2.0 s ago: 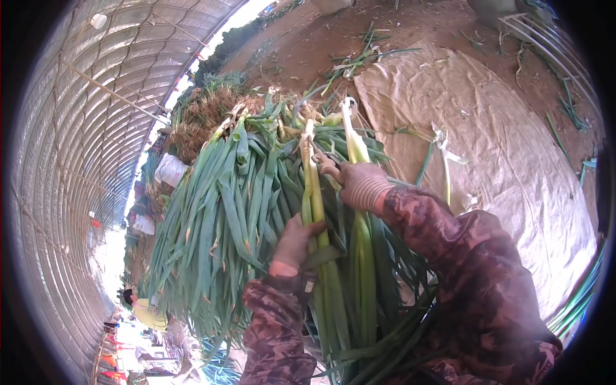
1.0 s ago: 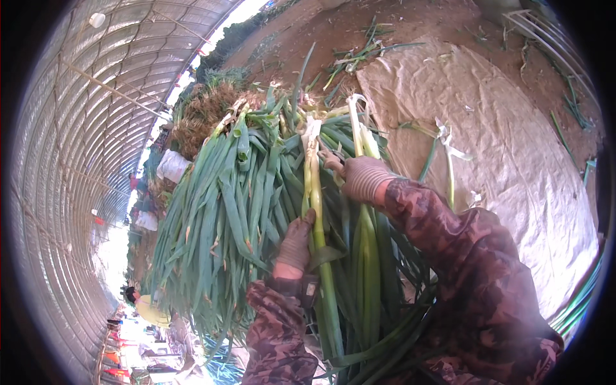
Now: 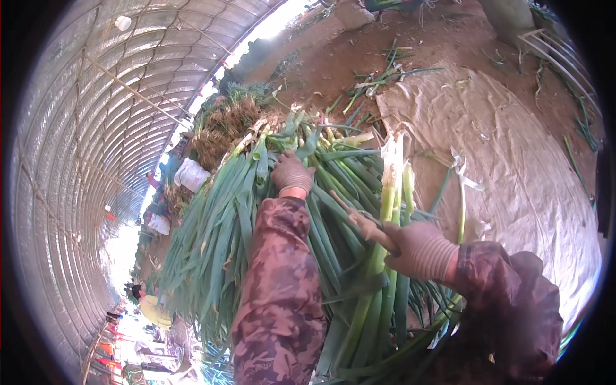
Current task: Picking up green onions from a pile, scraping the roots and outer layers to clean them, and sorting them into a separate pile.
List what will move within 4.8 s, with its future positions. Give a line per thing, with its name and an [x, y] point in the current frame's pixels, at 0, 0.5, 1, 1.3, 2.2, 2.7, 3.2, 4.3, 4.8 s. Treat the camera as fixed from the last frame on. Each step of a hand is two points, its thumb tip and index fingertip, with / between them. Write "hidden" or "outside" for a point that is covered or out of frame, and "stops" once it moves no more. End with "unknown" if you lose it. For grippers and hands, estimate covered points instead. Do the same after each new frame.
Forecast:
cloth-wrapped peeling tool with thin nozzle: [367, 227] [365, 226] [370, 277] [368, 273] [349, 268] [353, 259] [337, 235] [334, 213] [387, 223]
slender green onion: [294, 156] [313, 197] [338, 269] [340, 272] [336, 264] [341, 264] [340, 264] [331, 266] [345, 271]
left hand: [304, 169]/[284, 157] [317, 241]/[312, 229] [348, 340]/[340, 314] [352, 338]/[344, 314] [356, 337]/[352, 315] [367, 333]/[360, 312] [368, 337]/[362, 315] [361, 354]/[359, 332] [364, 360]/[375, 340]
right hand: [390, 259]/[392, 237] [390, 257]/[386, 232] [399, 301]/[395, 274] [396, 297]/[394, 271] [377, 290]/[375, 263] [386, 280]/[378, 251] [364, 255]/[349, 238] [348, 231]/[353, 218] [394, 257]/[400, 232]

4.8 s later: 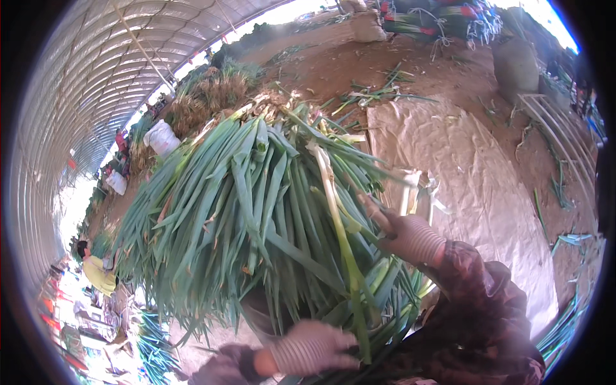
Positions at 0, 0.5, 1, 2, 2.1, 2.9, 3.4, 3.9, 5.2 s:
cloth-wrapped peeling tool with thin nozzle: [376, 214] [398, 186] [404, 175] [362, 235] [359, 230] [324, 196] [321, 190] [344, 195] [389, 249]
slender green onion: [345, 245] [377, 209] stops
green onion with bushy roots: hidden [304, 137] [290, 162] [313, 222] [313, 221] [315, 227] [317, 225] [320, 224] [328, 255]
left hand: [347, 343]/[358, 323] [330, 149]/[333, 141] [278, 195]/[279, 188] [308, 305]/[306, 293] [310, 306]/[308, 294] [301, 349]/[305, 335] [317, 367]/[321, 353] [325, 381]/[328, 365] [189, 311]/[176, 292]
right hand: [380, 245]/[386, 225] [390, 233]/[398, 218] [386, 228]/[390, 203] [360, 263]/[361, 242] [357, 256]/[359, 237] [328, 221]/[332, 207] [325, 213]/[327, 201] [346, 225]/[332, 208] [382, 279]/[368, 255]

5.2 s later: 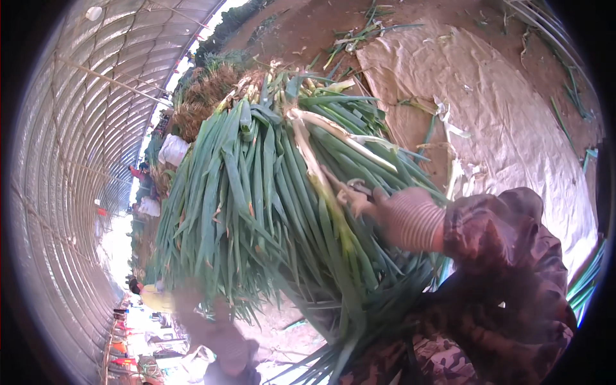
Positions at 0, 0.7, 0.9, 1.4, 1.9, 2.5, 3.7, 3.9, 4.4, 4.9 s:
cloth-wrapped peeling tool with thin nozzle: [354, 200] [368, 204] [371, 205] [375, 213] [353, 180] [379, 158] [397, 209] stops
slender green onion: [368, 154] [368, 154] [368, 154] [368, 154] [368, 154] [368, 154] [368, 154] [368, 154] [368, 154] [390, 151]
green onion with bushy roots: [335, 212] [338, 217] [335, 222] [330, 224] [345, 207] [343, 200] [380, 174] [408, 180] [416, 172] [432, 161]
pale strip of onion skin: hidden hidden hidden hidden hidden [302, 141] [321, 132] [333, 118] [274, 116] [252, 104]
left hand: [213, 298]/[195, 283] [341, 220]/[321, 207] [332, 210]/[322, 206] [322, 214]/[327, 207] [337, 211]/[320, 201] [346, 178]/[318, 168] [392, 185]/[375, 164] [370, 139]/[346, 120] [258, 70]/[248, 67] [351, 147]/[350, 145]
right hand: [396, 225]/[378, 202] [401, 228]/[397, 209] [406, 229]/[400, 209] [412, 237]/[403, 213] [385, 207]/[379, 183] [400, 190]/[400, 168] [366, 134]/[363, 140] [380, 124]/[375, 135] [390, 123]/[383, 138] [405, 115]/[409, 129]

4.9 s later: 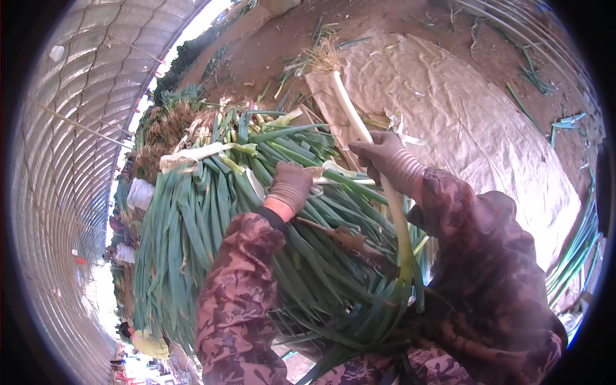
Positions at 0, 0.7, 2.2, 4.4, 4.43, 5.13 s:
slender green onion: [342, 180] [325, 147] [384, 131] [362, 133] [363, 132] [365, 142]
green onion with bushy roots: [387, 183] [375, 184] [411, 152] [379, 152] [382, 153] [378, 170]
left hand: [305, 180]/[304, 177] [269, 108]/[266, 108] [253, 220]/[267, 205] [320, 108]/[321, 104] [315, 106]/[316, 103] [348, 97]/[334, 84]
right hand: [352, 142]/[358, 155] [339, 159]/[342, 163] [389, 143]/[393, 150] [361, 153]/[370, 159] [357, 154]/[366, 158] [356, 168]/[361, 167]

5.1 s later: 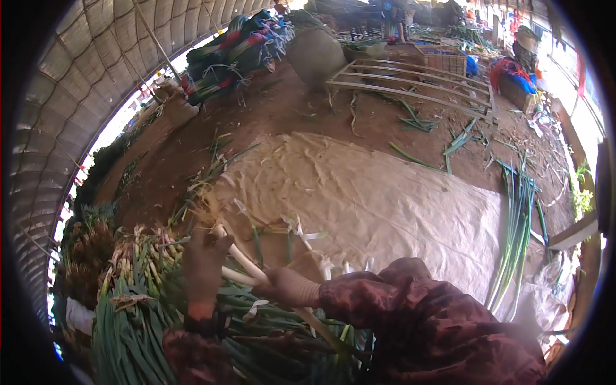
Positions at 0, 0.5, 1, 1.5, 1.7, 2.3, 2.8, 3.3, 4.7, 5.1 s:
slender green onion: [245, 280] [232, 278] [236, 279] [151, 176] [199, 257] [273, 297] [387, 180] [494, 289] hidden hidden
green onion with bushy roots: [274, 287] [264, 286] [256, 288] [153, 172] [201, 252] [275, 295] [391, 181] [499, 291] hidden hidden
left hand: [226, 237]/[213, 225] [133, 221]/[122, 209] [211, 256]/[210, 250] [115, 266]/[110, 258] [214, 302]/[213, 302] [298, 325]/[300, 328] [317, 338]/[299, 319] [292, 349]/[279, 333] [304, 353]/[293, 337] [309, 358]/[295, 340]
right hand: [253, 293]/[259, 288] [244, 291]/[248, 282] [239, 295]/[235, 276] [262, 246]/[266, 235] [247, 283]/[256, 282] [266, 309]/[273, 301] [404, 211]/[394, 179] [477, 294]/[479, 296] [388, 260]/[388, 262] [348, 292]/[353, 301]

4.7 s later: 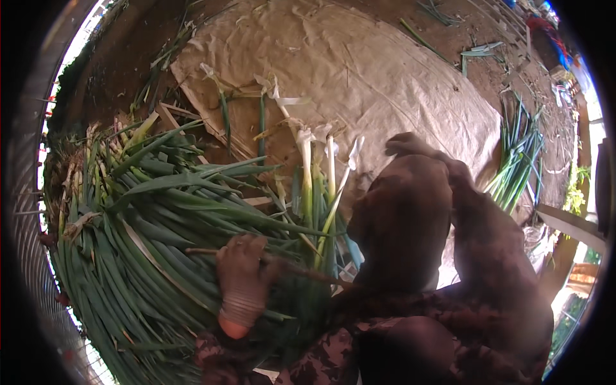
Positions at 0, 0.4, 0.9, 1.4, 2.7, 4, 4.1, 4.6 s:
small bunch of green onions: [314, 202] [314, 202] [306, 190] [300, 186] [48, 275] [226, 308] [244, 322] [262, 336]
left hand: [278, 264]/[263, 242] [283, 272]/[266, 246] [285, 272]/[267, 246] [287, 270]/[266, 251] [114, 145]/[127, 121] [281, 256]/[251, 240] [192, 230]/[167, 223] [126, 203]/[117, 198]
right hand: [390, 148]/[388, 149] [333, 176]/[337, 187] [315, 182]/[315, 185] [302, 188]/[307, 189] [96, 193]/[84, 165] [299, 241]/[259, 170] [303, 248]/[257, 184] [328, 266]/[283, 214]

